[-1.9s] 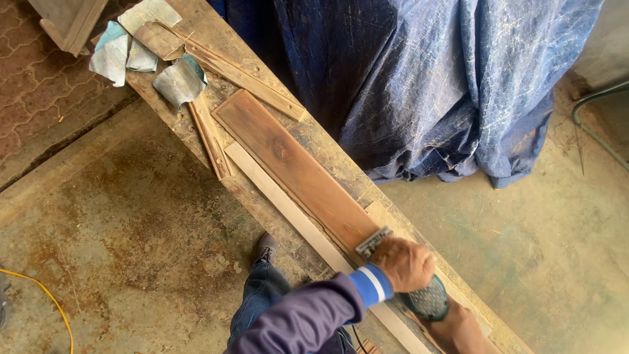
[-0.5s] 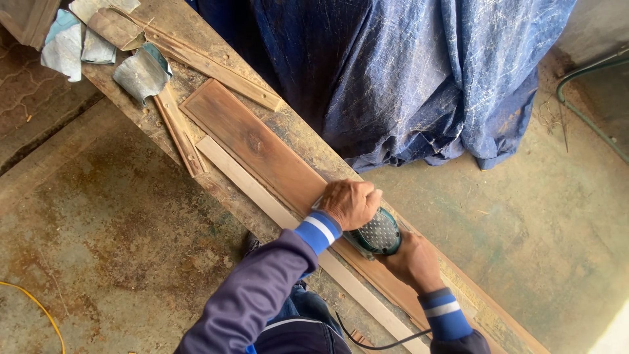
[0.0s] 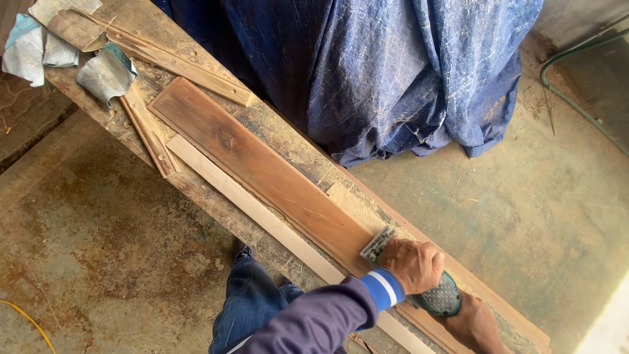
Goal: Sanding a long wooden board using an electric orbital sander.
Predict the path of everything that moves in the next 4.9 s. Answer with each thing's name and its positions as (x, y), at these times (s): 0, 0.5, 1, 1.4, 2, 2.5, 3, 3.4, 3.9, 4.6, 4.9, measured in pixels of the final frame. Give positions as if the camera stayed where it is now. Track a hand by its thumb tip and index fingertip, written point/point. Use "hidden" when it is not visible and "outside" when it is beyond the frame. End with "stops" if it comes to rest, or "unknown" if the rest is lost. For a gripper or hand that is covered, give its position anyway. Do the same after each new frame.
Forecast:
green electric orbital sander: (426, 286) (425, 270) (361, 219) (374, 229) (443, 298) (401, 250) (354, 229) (410, 292) (431, 313) (352, 247) (374, 272)
left hand: (440, 250)/(428, 265) (437, 233)/(426, 246) (365, 178)/(354, 192) (377, 187)/(366, 200) (456, 262)/(444, 272) (407, 210)/(397, 223) (354, 187)/(346, 200) (416, 258)/(405, 271) (444, 284)/(432, 288) (356, 212)/(348, 219) (378, 235)/(368, 245)
right hand: (431, 312)/(447, 302) (431, 295)/(446, 285) (369, 243)/(385, 226) (381, 255)/(392, 236) (442, 318)/(460, 311) (407, 273)/(420, 253) (360, 252)/(378, 235) (416, 312)/(428, 291) (440, 333)/(448, 310) (364, 272)/(376, 257) (386, 296)/(400, 283)

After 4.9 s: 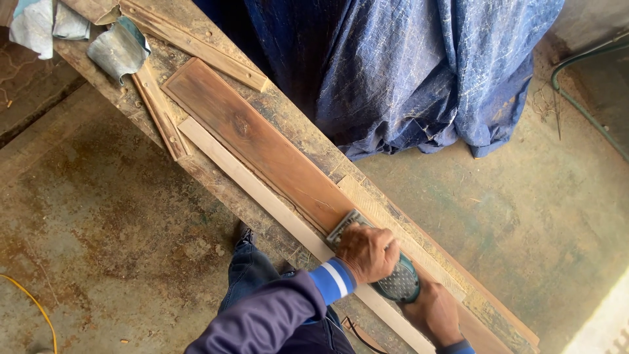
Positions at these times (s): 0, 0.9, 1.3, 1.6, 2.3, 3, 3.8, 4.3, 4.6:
green electric orbital sander: (388, 272) (422, 302) (370, 245) (316, 188) (307, 172) (375, 265) (321, 208) (417, 276) (405, 255)
left hand: (397, 237)/(386, 246) (437, 273)/(424, 278) (379, 205)/(367, 218) (318, 143)/(311, 159) (307, 123)/(298, 139) (394, 232)/(376, 234) (325, 164)/(313, 182) (433, 244)/(418, 251) (416, 217)/(404, 232)
right hand: (397, 296)/(411, 284) (432, 330)/(444, 299) (377, 268)/(390, 252) (322, 213)/(340, 199) (315, 197)/(333, 184) (375, 280)/(391, 252) (328, 232)/(347, 220) (419, 301)/(436, 286) (406, 283)/(425, 276)

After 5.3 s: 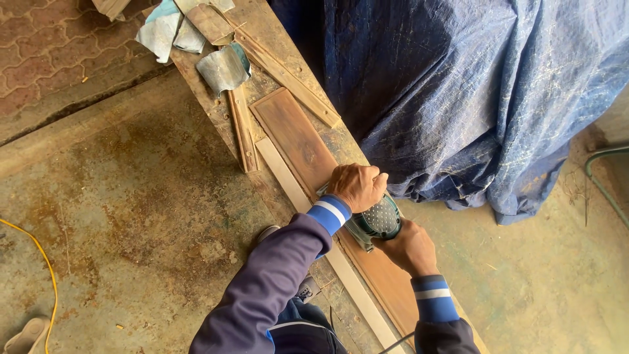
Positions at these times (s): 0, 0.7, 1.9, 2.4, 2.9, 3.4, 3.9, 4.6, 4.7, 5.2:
green electric orbital sander: (371, 213) (461, 314) (427, 252) (367, 211) (385, 257) (401, 291) (360, 216) (435, 322) (447, 339) (460, 350)
left hand: (386, 172)/(371, 183) (486, 280)/(468, 291) (442, 214)/(427, 223) (377, 170)/(365, 181) (396, 220)/(382, 234) (420, 258)/(405, 267) (379, 183)/(361, 195) (463, 294)/(444, 301) (478, 313)/(459, 316) (491, 326)/(473, 328)
right hand: (374, 240)/(389, 227) (458, 340)/(475, 337) (431, 279)/(442, 268) (370, 240)/(387, 228) (385, 282)/(401, 275) (391, 311)/(413, 285) (356, 241)/(375, 238) (427, 347)/(444, 339) outside/(455, 348) outside

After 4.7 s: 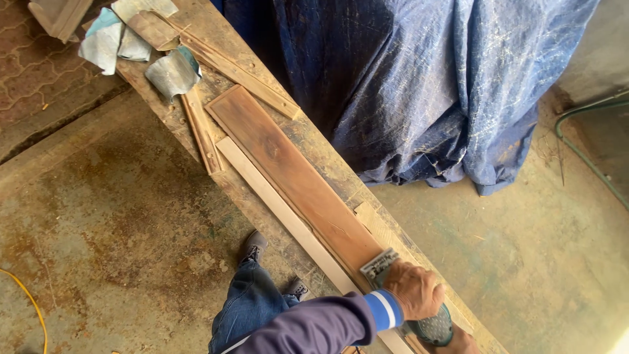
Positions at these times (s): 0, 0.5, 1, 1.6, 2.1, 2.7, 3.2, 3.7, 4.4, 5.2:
green electric orbital sander: (423, 314) (436, 322) (381, 240) (279, 148) (225, 94) (309, 171) (368, 248) (295, 178) (253, 137) (255, 119)
left hand: (443, 283)/(427, 289) (456, 293)/(441, 298) (389, 203)/(378, 213) (275, 104)/(270, 117) (222, 48)/(217, 68) (314, 126)/(305, 142) (370, 206)/(361, 216) (305, 136)/(293, 150) (258, 99)/(245, 114) (252, 77)/(246, 96)
right hand: (421, 338)/(436, 321) (436, 346)/(451, 332) (383, 264)/(399, 256) (290, 173)/(305, 164) (232, 120)/(251, 115) (313, 198)/(328, 192) (378, 275)/(394, 259) (301, 207)/(322, 197) (255, 159)/(279, 146) (267, 145)/(284, 140)

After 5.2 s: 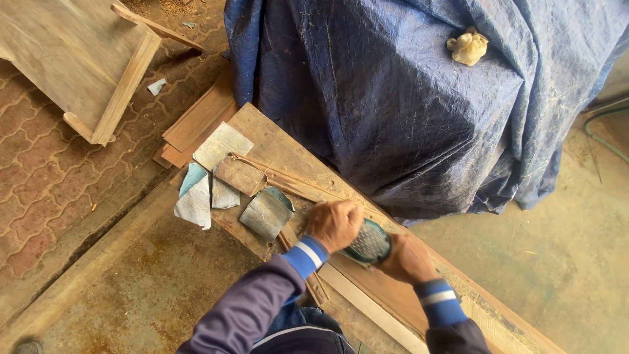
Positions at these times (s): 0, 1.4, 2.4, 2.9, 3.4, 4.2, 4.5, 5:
green electric orbital sander: (360, 240) (375, 254) (431, 297) (481, 329) (436, 289) (367, 274) (406, 316) outside
left hand: (359, 207)/(351, 222) (377, 218)/(366, 232) (438, 264)/(425, 278) (496, 300)/(483, 307) (443, 256)/(432, 265) (381, 254)/(372, 255) (417, 296)/(402, 299) outside/(471, 353)
right hand: (373, 262)/(383, 249) (380, 276)/(395, 260) (435, 322)/(448, 307) outside/(491, 339) (441, 311)/(452, 295) (381, 292)/(386, 278) (425, 340)/(426, 327) outside

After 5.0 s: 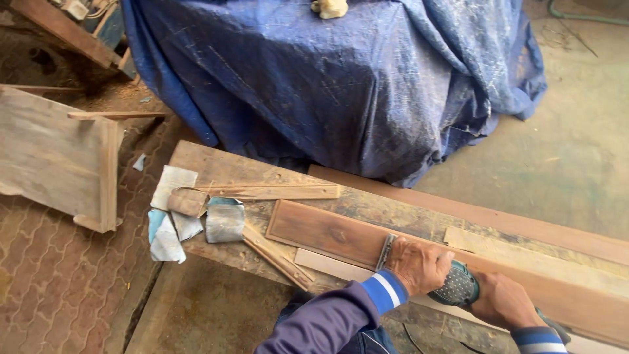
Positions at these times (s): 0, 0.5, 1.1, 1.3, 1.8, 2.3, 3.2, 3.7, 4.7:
green electric orbital sander: (446, 281) (352, 250) (298, 232) (336, 244) (479, 275) (457, 257) (280, 216) (378, 232) (428, 267)
left hand: (450, 254)/(440, 259) (347, 219)/(341, 232) (297, 203)/(292, 213) (335, 214)/(327, 226) (488, 248)/(473, 255) (457, 232)/(444, 246) (268, 186)/(266, 203) (368, 203)/(362, 220) (430, 240)/(418, 254)
right hand: (458, 300)/(466, 282) (369, 266)/(378, 249) (317, 249)/(328, 233) (348, 264)/(361, 245) (489, 297)/(503, 285) (471, 280)/(485, 269) (304, 230)/(307, 212) (395, 256)/(407, 238) (442, 287)/(453, 273)

